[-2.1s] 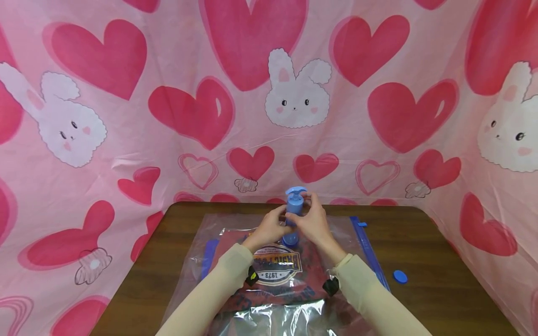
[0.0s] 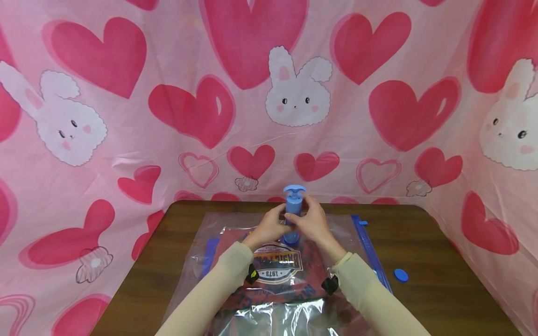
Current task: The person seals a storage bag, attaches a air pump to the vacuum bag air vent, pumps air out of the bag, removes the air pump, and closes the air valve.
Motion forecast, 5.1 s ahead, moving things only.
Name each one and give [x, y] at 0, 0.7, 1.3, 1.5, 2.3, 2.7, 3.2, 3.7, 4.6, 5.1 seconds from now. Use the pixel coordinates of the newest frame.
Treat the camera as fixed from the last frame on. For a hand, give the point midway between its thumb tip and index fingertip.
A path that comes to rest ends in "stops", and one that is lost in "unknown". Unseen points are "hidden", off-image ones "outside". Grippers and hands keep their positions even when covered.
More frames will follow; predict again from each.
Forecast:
light blue hand air pump: [293, 213] [294, 210] [303, 212] [306, 212] [327, 215] [339, 217] [356, 219] [371, 221] [401, 225] [407, 228]
left hand: [298, 218] [296, 217] [287, 217] [284, 223] [276, 237] stops
right hand: [291, 205] [296, 201] [306, 201] [309, 201] [332, 207] [343, 209] [362, 210] [379, 213] [410, 215] [422, 218]

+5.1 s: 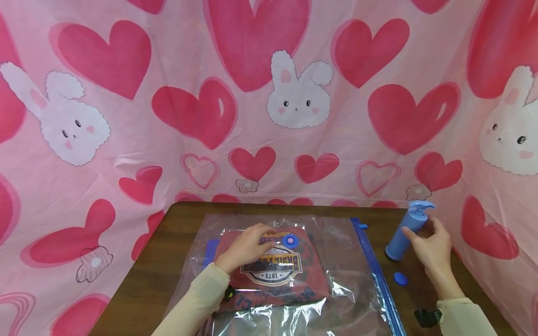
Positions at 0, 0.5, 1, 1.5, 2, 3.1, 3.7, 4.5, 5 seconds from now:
round blue valve cap: [401, 279] [401, 279] [401, 279] [401, 279] [401, 278] [389, 265] [357, 237] [329, 224] [303, 226]
right hand: [422, 221] [423, 222] [423, 225] [411, 265] [400, 276] [389, 267] [355, 240] [324, 226] [300, 228]

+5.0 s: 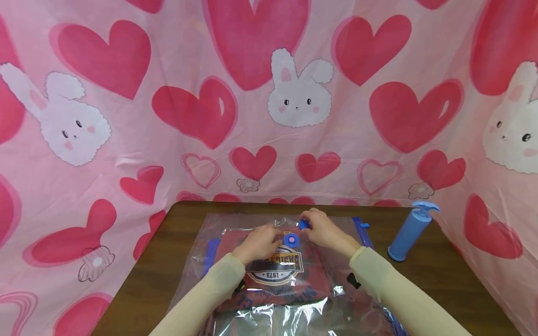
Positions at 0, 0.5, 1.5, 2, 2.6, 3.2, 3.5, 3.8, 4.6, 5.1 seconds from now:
round blue valve cap: [304, 225] [291, 237] stops
right hand: [301, 228] [289, 238] [289, 243] stops

